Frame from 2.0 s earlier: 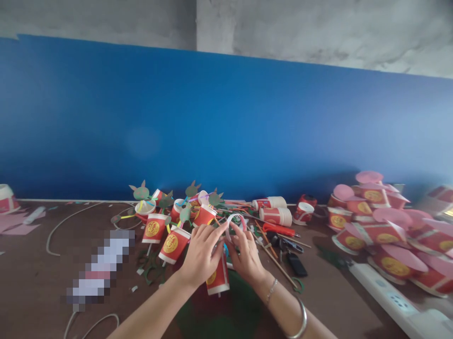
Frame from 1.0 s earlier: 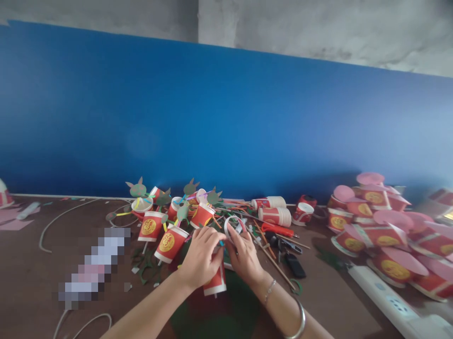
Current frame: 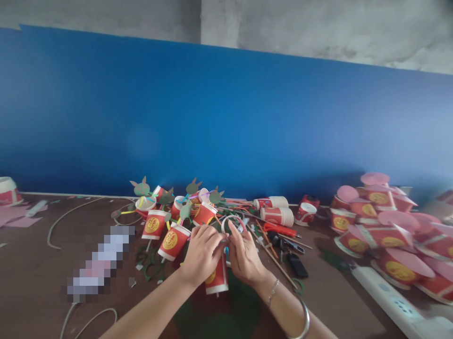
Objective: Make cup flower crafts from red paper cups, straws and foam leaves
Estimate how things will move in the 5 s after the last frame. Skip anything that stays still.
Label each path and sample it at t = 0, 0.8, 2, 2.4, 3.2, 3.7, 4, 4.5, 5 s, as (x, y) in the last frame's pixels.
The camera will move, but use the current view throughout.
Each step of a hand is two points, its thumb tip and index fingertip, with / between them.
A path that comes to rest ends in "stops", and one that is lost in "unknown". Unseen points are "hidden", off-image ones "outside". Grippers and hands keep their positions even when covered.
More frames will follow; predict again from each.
white tape roll: (233, 227) (229, 230) hidden (260, 240) stops
dark green foam leaf cutout: hidden hidden (239, 247) (235, 245) (223, 231) stops
left hand: (223, 242)/(226, 240) (220, 244)/(225, 246) (208, 222)/(220, 222) (216, 229)/(226, 219) (218, 232)/(219, 238) (219, 235)/(222, 240) (219, 233)/(221, 240) (224, 235)/(223, 244) (225, 236)/(224, 243)
right hand: (231, 245)/(230, 222) (232, 248)/(225, 227) (233, 238)/(231, 241) (228, 241)/(231, 223) (229, 234)/(227, 237) (230, 236)/(226, 237) (228, 233)/(226, 233) (229, 234)/(228, 244) (231, 230)/(229, 242)

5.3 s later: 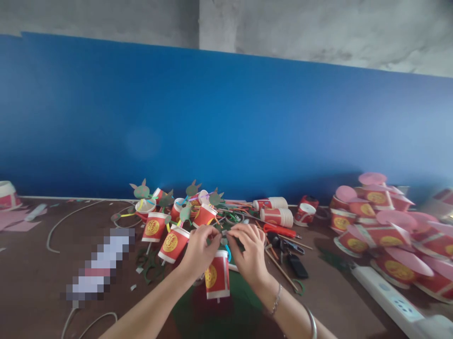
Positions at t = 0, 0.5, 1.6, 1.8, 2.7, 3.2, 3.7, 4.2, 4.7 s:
dark green foam leaf cutout: (224, 234) (222, 237) (217, 228) (217, 227) (214, 224) (212, 224) (218, 231) (225, 234) (225, 234)
small glue bottle: (246, 222) (246, 222) (241, 228) (245, 223) (222, 231) (243, 228) (245, 230) stops
left hand: (220, 235)/(220, 243) (220, 237)/(221, 245) (213, 231)/(215, 235) (213, 230)/(215, 234) (211, 228)/(213, 231) (210, 223)/(211, 233) (214, 230)/(213, 238) (213, 257)/(205, 274) (207, 271)/(209, 270)
right hand: (230, 236)/(227, 237) (226, 237)/(224, 244) (240, 232)/(237, 221) (240, 233)/(239, 226) (235, 244)/(225, 233) (248, 231)/(246, 229) (226, 236)/(223, 236) (229, 227)/(227, 228) (228, 227)/(227, 232)

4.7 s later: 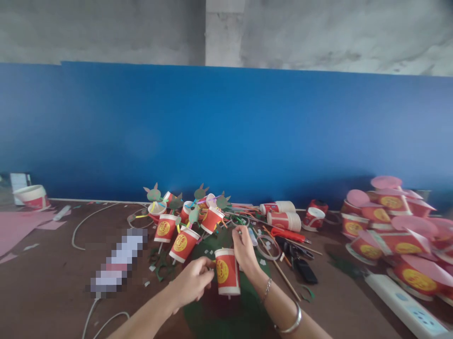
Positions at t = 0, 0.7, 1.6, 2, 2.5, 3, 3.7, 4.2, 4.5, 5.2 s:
red paper cup with straws: (227, 272) (234, 261) (232, 266) (233, 267) (234, 270) (234, 270) (226, 274) (229, 282) (225, 260) (232, 261)
dark green foam leaf cutout: (232, 236) (236, 230) (229, 233) (230, 233) (228, 233) (228, 234) (237, 242) (238, 244) (225, 230) (229, 230)
left hand: (215, 271)/(217, 270) (225, 235)/(226, 235) (226, 237)/(228, 236) (227, 238)/(229, 235) (227, 237)/(227, 239) (226, 237)/(227, 239) (221, 235)/(223, 240) (231, 243)/(229, 246) (218, 232)/(218, 233) (224, 233)/(225, 235)
right hand: (235, 230)/(234, 234) (244, 224)/(243, 227) (232, 232)/(231, 234) (233, 232)/(232, 235) (232, 235)/(230, 236) (232, 237)/(230, 238) (246, 225)/(243, 224) (249, 224)/(244, 224) (240, 224)/(236, 227) (235, 229)/(234, 232)

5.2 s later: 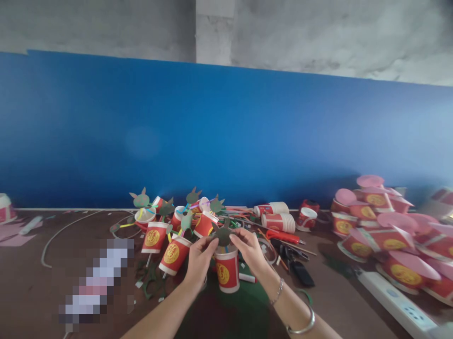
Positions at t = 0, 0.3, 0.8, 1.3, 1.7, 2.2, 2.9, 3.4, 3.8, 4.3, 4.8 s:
left hand: (218, 240)/(220, 241) (219, 240)/(219, 240) (219, 239)/(217, 247) (219, 241)/(218, 244) (218, 239)/(219, 241) (215, 236)/(217, 238) (218, 238)/(217, 245) (215, 237)/(215, 242) (218, 239)/(218, 243) (217, 237)/(218, 241) (206, 235)/(210, 234)
right hand: (230, 234)/(229, 237) (229, 234)/(229, 238) (231, 233)/(232, 239) (230, 235)/(233, 242) (230, 236)/(232, 243) (231, 234)/(226, 231) (230, 237)/(234, 248) (229, 235)/(227, 241) (229, 238)/(231, 246) (230, 238)/(231, 244) (234, 232)/(235, 239)

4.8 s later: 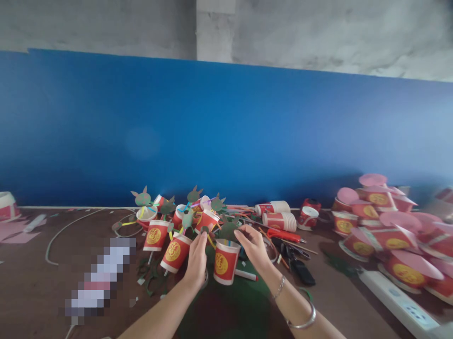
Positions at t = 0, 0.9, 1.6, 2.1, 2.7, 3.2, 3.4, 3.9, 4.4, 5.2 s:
red paper cup with straws: (226, 262) (232, 269) (227, 272) (227, 269) (227, 277) (226, 264) (226, 264) (227, 262) (228, 256) (223, 262)
dark green foam leaf cutout: (229, 230) (225, 235) (225, 236) (224, 235) (225, 240) (223, 232) (222, 232) (222, 227) (224, 223) (218, 230)
left hand: (207, 233)/(211, 232) (220, 237)/(220, 241) (219, 237)/(220, 241) (217, 236)/(218, 240) (220, 240)/(219, 244) (215, 235)/(216, 235) (213, 234)/(216, 234) (214, 233)/(215, 226) (225, 244)/(217, 225) (218, 236)/(220, 232)
right hand: (235, 230)/(236, 237) (231, 234)/(235, 241) (230, 236)/(237, 245) (232, 233)/(226, 235) (231, 237)/(231, 245) (234, 230)/(226, 224) (226, 248)/(224, 227) (225, 251)/(224, 231) (227, 240)/(228, 224) (223, 249)/(225, 226)

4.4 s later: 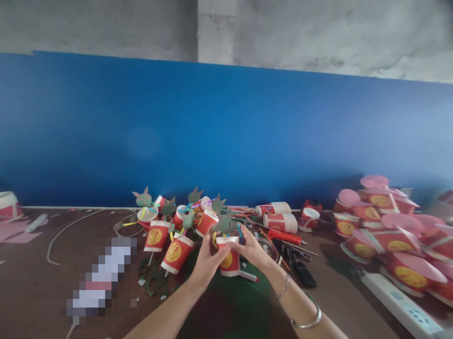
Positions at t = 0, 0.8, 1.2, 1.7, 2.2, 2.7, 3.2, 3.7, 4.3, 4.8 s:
red paper cup with straws: (229, 257) (224, 263) (221, 263) (219, 237) stops
dark green foam leaf cutout: (225, 224) (219, 231) (215, 234) (218, 251) stops
left hand: (226, 245)/(218, 226) (219, 237)/(220, 232) (219, 239)/(217, 233) (221, 250)/(219, 248) (219, 251)/(220, 249) (221, 252)/(225, 250) (219, 250)/(223, 248) (219, 250)/(223, 248) (220, 251)/(223, 248) (220, 249)/(219, 239)
right hand: (228, 241)/(229, 225) (224, 250)/(226, 227) (229, 238)/(220, 231) (236, 246)/(225, 234) (237, 248)/(227, 240) (235, 244)/(225, 240) (234, 248)/(223, 242) (231, 250)/(223, 244) (231, 251)/(224, 251) (233, 250)/(225, 248)

